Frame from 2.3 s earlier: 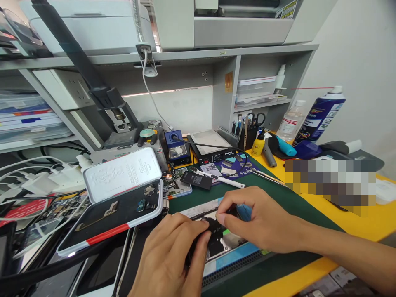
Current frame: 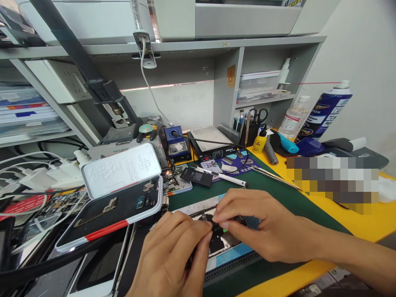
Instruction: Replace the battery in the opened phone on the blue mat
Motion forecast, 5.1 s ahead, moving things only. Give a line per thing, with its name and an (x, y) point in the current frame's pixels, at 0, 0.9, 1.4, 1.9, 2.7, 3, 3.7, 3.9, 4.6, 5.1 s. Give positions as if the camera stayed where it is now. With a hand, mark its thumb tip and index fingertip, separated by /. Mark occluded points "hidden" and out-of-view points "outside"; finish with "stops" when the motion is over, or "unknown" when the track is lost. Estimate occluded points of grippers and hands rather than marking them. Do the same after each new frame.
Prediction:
black phone battery: (203, 239) (204, 240) (214, 231) (218, 231) (228, 236) (225, 245) (208, 212) (209, 214) (188, 199) (191, 200)
left hand: (202, 234)/(214, 231) (202, 236)/(213, 232) (197, 221)/(200, 221) (201, 216)/(198, 217) (213, 232)/(212, 238) (205, 219)/(205, 244) (181, 203)/(190, 211) (190, 223)/(183, 196) (184, 218)/(165, 185) (180, 215)/(176, 199)
right hand: (225, 226)/(213, 227) (217, 224)/(217, 228) (219, 219)/(212, 214) (221, 204)/(213, 201) (202, 199)/(202, 194) (194, 212)/(188, 198) (212, 199)/(211, 210) (212, 198)/(213, 210) (218, 198)/(219, 209) (214, 194)/(213, 194)

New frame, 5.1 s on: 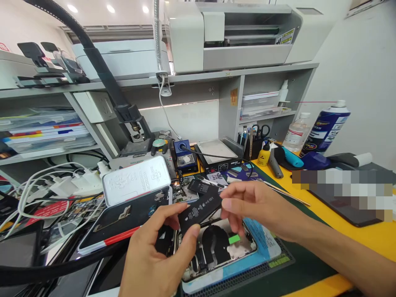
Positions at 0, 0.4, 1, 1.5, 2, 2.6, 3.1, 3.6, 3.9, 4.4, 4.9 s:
black phone battery: (200, 210) (198, 220) (192, 232) (194, 236) (200, 248) (200, 246) (193, 245) (192, 245) (195, 246) (196, 248) (196, 252)
left hand: (189, 223)/(186, 208) (195, 221)/(196, 219) (200, 226)/(203, 220) (202, 225)/(203, 221) (208, 228)/(208, 230) (206, 230)/(208, 231) (206, 235)/(206, 244) (207, 232)/(206, 238) (209, 231)/(207, 237) (208, 232)/(207, 244) (211, 234)/(211, 247)
right hand: (220, 204)/(219, 205) (215, 204)/(210, 203) (211, 221)/(205, 223) (213, 225)/(206, 228) (212, 235)/(208, 242) (217, 235)/(209, 243) (221, 245)/(210, 256) (218, 238)/(210, 244) (215, 236)/(204, 238) (217, 238)/(209, 243) (216, 239)/(215, 248)

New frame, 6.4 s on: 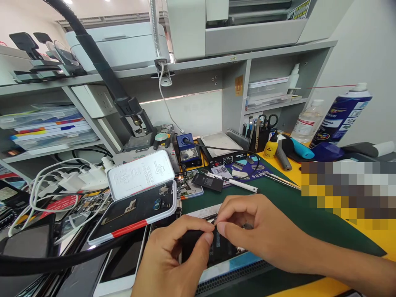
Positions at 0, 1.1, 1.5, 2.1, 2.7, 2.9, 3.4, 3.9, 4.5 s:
black phone battery: (206, 245) (212, 254) (210, 245) (225, 227) (224, 228) stops
left hand: (215, 233)/(215, 234) (215, 243)/(221, 247) (209, 238)/(218, 237) (210, 255)/(219, 244) (204, 250)/(210, 231) (205, 250)/(213, 230) (200, 248)/(211, 221) (204, 239)/(214, 224) (211, 241)/(216, 225)
right hand: (220, 235)/(221, 239) (228, 243)/(228, 244) (229, 236)/(223, 236) (241, 245)/(233, 228) (243, 244)/(243, 234) (244, 244)/(242, 232) (249, 240)/(238, 225) (253, 236)/(232, 218) (244, 244)/(237, 236)

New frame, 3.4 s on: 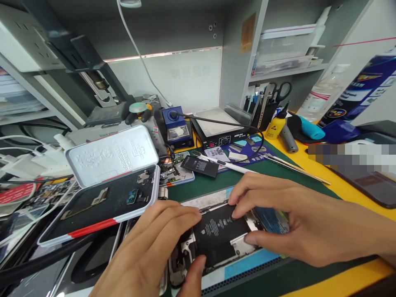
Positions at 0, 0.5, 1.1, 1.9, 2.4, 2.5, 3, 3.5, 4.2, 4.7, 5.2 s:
black phone battery: (220, 228) (221, 228) (220, 230) (220, 230) (221, 228) (222, 224) (231, 221) (243, 217) (236, 227) (232, 231) (228, 231)
left hand: (187, 253)/(203, 220) (193, 242)/(206, 224) (201, 243)/(209, 225) (202, 239)/(211, 223) (201, 239)/(207, 222) (202, 237)/(208, 219) unknown
right hand: (252, 244)/(238, 222) (257, 238)/(231, 214) (245, 249)/(237, 239) (243, 242)/(237, 243) (253, 236)/(236, 220) (251, 230)/(240, 222) (249, 232)/(241, 229) (244, 212)/(235, 217) (244, 201)/(243, 221) (245, 210)/(230, 208) (234, 214)/(222, 209)

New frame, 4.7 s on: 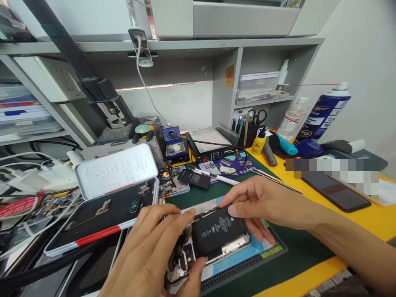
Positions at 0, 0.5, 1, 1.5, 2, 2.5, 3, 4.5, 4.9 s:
black phone battery: (220, 229) (217, 232) (215, 234) (214, 235) (214, 235) (216, 233) (216, 220) (216, 222) (212, 225)
left hand: (188, 243)/(198, 216) (170, 244)/(194, 241) (170, 258)/(191, 259) (173, 261)/(194, 257) (168, 254)/(191, 258) (173, 248)/(189, 261) (177, 247)/(193, 260) (198, 236)/(214, 211) (197, 237)/(209, 225)
right hand: (229, 211)/(219, 212) (221, 214)/(214, 214) (230, 239)/(219, 212) (229, 239)/(221, 217) (230, 241)/(221, 218) (226, 229)/(223, 226) (223, 209)/(224, 213) (224, 206)/(224, 210) (227, 217)/(219, 206)

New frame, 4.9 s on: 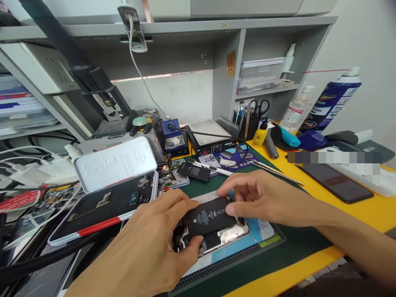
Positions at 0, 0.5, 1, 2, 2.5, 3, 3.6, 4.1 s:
black phone battery: (210, 217) (210, 216) (205, 218) (208, 226) (207, 228) (215, 236) (212, 236) (212, 232)
left hand: (194, 229)/(206, 217) (194, 230)/(207, 212) (208, 221)/(216, 205) (210, 217)/(220, 214) (206, 218)/(214, 209) (213, 227)/(228, 222) (212, 226)/(226, 226) (205, 228)/(221, 223)
right hand: (225, 209)/(218, 199) (233, 225)/(215, 203) (234, 216)/(225, 207) (228, 208)/(220, 221) (232, 212)/(222, 228) (226, 222)/(227, 225) (221, 220)/(222, 226) (234, 198)/(223, 209)

